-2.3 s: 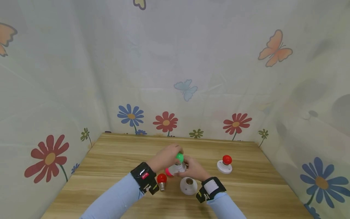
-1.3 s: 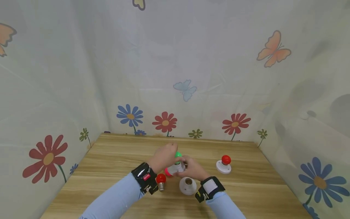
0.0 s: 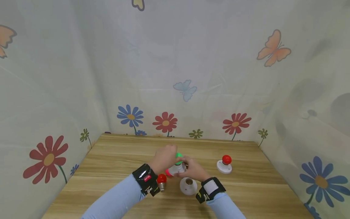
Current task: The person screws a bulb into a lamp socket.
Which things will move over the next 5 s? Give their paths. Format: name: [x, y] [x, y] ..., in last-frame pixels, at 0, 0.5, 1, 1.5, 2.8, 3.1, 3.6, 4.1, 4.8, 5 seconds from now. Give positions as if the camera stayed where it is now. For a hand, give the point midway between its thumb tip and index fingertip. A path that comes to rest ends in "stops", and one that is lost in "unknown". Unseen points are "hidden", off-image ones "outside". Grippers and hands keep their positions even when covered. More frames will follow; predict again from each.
green light bulb: [179, 158] [179, 158] [180, 157] [180, 157] [180, 159] [182, 158] [206, 147] [206, 156] stops
white round lamp socket: [177, 169] [178, 169] [178, 168] [178, 169] [179, 168] [181, 167] [203, 152] [204, 162] stops
left hand: [181, 156] [182, 157] [184, 157] [183, 157] [149, 157] [138, 166] [142, 160] [142, 162] [145, 162] [145, 162]
right hand: [177, 165] [177, 166] [177, 165] [177, 165] [180, 165] [182, 163] [203, 150] [205, 161] [203, 157] [200, 173]

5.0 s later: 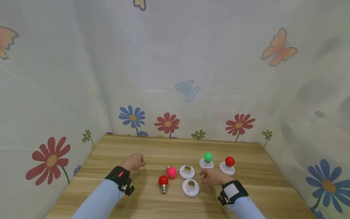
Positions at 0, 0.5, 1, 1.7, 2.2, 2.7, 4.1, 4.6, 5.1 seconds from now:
white round lamp socket: [190, 187] [190, 187] [189, 186] [183, 163] [182, 165] [181, 167] [180, 169] stops
red light bulb: [164, 182] [164, 182] [164, 182] [164, 182] [165, 181] [173, 156] [181, 159] stops
left hand: [147, 163] [149, 164] [150, 165] [155, 168] [171, 177] [178, 155] [186, 158] [186, 158] [187, 155]
right hand: [202, 175] [193, 180] [190, 184] [184, 161] [182, 163] [181, 165] stops

